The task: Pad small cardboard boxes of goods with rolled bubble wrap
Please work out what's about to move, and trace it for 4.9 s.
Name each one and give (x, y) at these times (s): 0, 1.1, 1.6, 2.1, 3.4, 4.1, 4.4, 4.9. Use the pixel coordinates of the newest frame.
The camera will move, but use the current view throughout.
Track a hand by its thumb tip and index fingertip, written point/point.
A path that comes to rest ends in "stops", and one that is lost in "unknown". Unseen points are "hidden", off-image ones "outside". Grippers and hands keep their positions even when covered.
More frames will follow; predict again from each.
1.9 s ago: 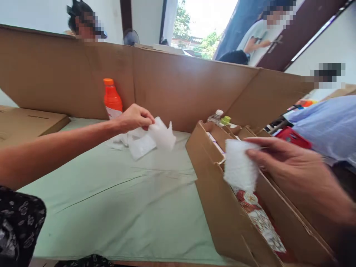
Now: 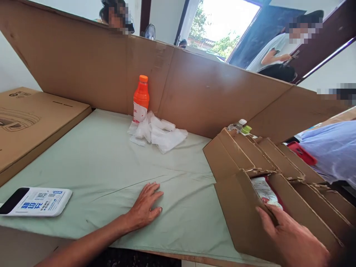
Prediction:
small cardboard box of snack bags: (261, 211) (160, 161) (160, 171) hidden (158, 146) stops
narrow bubble wrap strip: (167, 125) (167, 125) (167, 125) (192, 141) (193, 175) (190, 175) (195, 183) (199, 201)
left hand: (158, 209)/(163, 195) (137, 174)/(134, 168) (133, 181)/(131, 185) unknown
right hand: (259, 206)/(260, 205) (184, 174)/(177, 166) (177, 134)/(176, 130) (197, 146)/(196, 146) (169, 173)/(170, 172) (201, 185)/(199, 177) (210, 188)/(206, 186) (221, 203)/(214, 198)

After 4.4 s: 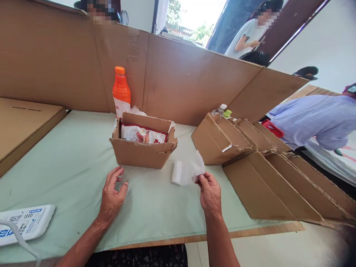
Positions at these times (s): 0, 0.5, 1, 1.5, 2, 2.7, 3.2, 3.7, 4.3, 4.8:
narrow bubble wrap strip: (187, 171) (191, 188) (187, 170) (172, 175) (178, 182) (174, 182) (173, 180) (173, 187) (173, 187) (175, 190)
left hand: (126, 180)/(125, 169) (172, 198)/(172, 170) (168, 195)/(167, 192) (163, 197)/(158, 177) (165, 208)/(169, 202) (162, 202)/(164, 188) (163, 198)/(163, 181) (165, 209)/(170, 203) (165, 203)/(168, 195) (166, 200)/(169, 194)
right hand: (200, 173)/(197, 172) (211, 185)/(204, 182) (209, 143)/(207, 141) (194, 184)/(192, 171) (191, 203)/(184, 197) (188, 203)/(186, 194) (181, 215)/(173, 204) (180, 211)/(175, 205) (182, 216)/(176, 207) (182, 213)/(179, 202)

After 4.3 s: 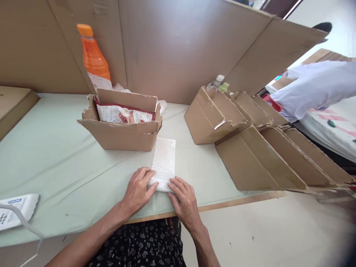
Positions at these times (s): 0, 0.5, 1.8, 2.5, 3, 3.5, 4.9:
narrow bubble wrap strip: (164, 167) (166, 169) (163, 174) (162, 172) (163, 177) (161, 175) (156, 179)
left hand: (155, 182)/(158, 175) (156, 179)/(160, 174) (156, 180)/(159, 172) (155, 180)/(157, 167) (157, 181)/(159, 174) (154, 180)/(154, 167) (150, 176)/(144, 162)
right hand: (172, 192)/(167, 186) (172, 190)/(169, 180) (168, 187)/(167, 177) (168, 182)/(165, 173) (169, 187)/(169, 174) (168, 184)/(166, 176) (162, 185)/(161, 178)

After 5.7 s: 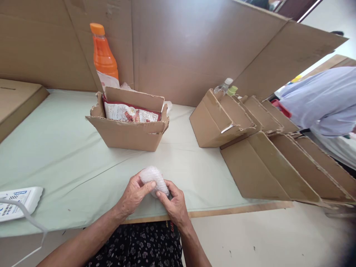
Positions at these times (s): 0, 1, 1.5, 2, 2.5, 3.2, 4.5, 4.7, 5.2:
small cardboard box of snack bags: (130, 121) (130, 121) (130, 121) (132, 117) (129, 115) (137, 121) (129, 133) (111, 128) outside
narrow bubble wrap strip: (154, 180) (148, 171) (178, 122) (130, 106) (126, 124) (131, 122) (131, 122) (131, 122) hidden
left hand: (157, 180)/(158, 174) (147, 171)/(152, 160) (125, 146)/(123, 124) (105, 131)/(109, 124) (105, 131)/(109, 124) (113, 133)/(107, 122) (105, 162)/(86, 126) (90, 157)/(62, 128) outside
right hand: (158, 192)/(158, 181) (158, 180)/(158, 165) (175, 133)/(176, 125) (142, 110)/(143, 110) (140, 121)/(138, 126) (157, 138)/(159, 129) (147, 147)/(152, 143) (133, 139)/(137, 136) (13, 98)/(22, 79)

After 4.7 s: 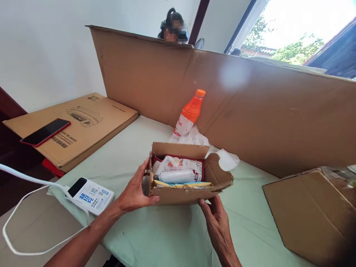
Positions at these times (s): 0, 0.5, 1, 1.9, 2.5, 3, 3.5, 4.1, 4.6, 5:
small cardboard box of snack bags: (186, 177) (108, 113) (109, 102) (149, 119) stops
small cardboard box of white and purple packs: (311, 215) (311, 215) (311, 215) (311, 215) (311, 215) (311, 215) (334, 231) outside outside (230, 210)
wide bubble wrap sheet: (225, 159) (225, 159) (225, 159) (225, 159) (219, 165) (225, 209) (211, 242) (189, 234) outside (191, 189)
left hand: (159, 196)/(148, 157) (104, 133)/(72, 109) unknown
right hand: (201, 196)/(200, 190) (130, 125)/(138, 114) (114, 130)/(122, 116) (148, 158)/(145, 154) (209, 179)/(206, 173) (214, 223)/(206, 216) (342, 233)/(354, 224) outside outside (246, 246)/(239, 227)

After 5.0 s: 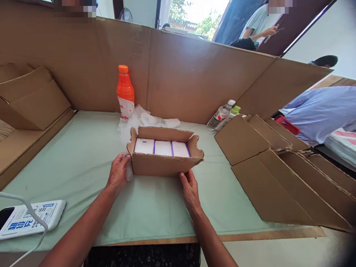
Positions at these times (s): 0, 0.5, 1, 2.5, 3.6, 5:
small cardboard box of white and purple packs: (164, 154) (162, 150) (163, 143) stops
wide bubble wrap sheet: (126, 152) (118, 157) (122, 170) (158, 193) (158, 196) (158, 208)
left hand: (134, 153)/(132, 153) (129, 163)/(126, 163) (125, 176)/(124, 173) (131, 196)/(133, 189) (138, 206)/(146, 199) (128, 232)/(142, 215)
right hand: (182, 172)/(180, 164) (178, 168)/(178, 164) (182, 178)/(180, 173) (191, 195)/(191, 188) (191, 227)/(175, 212) (181, 239)/(169, 232)

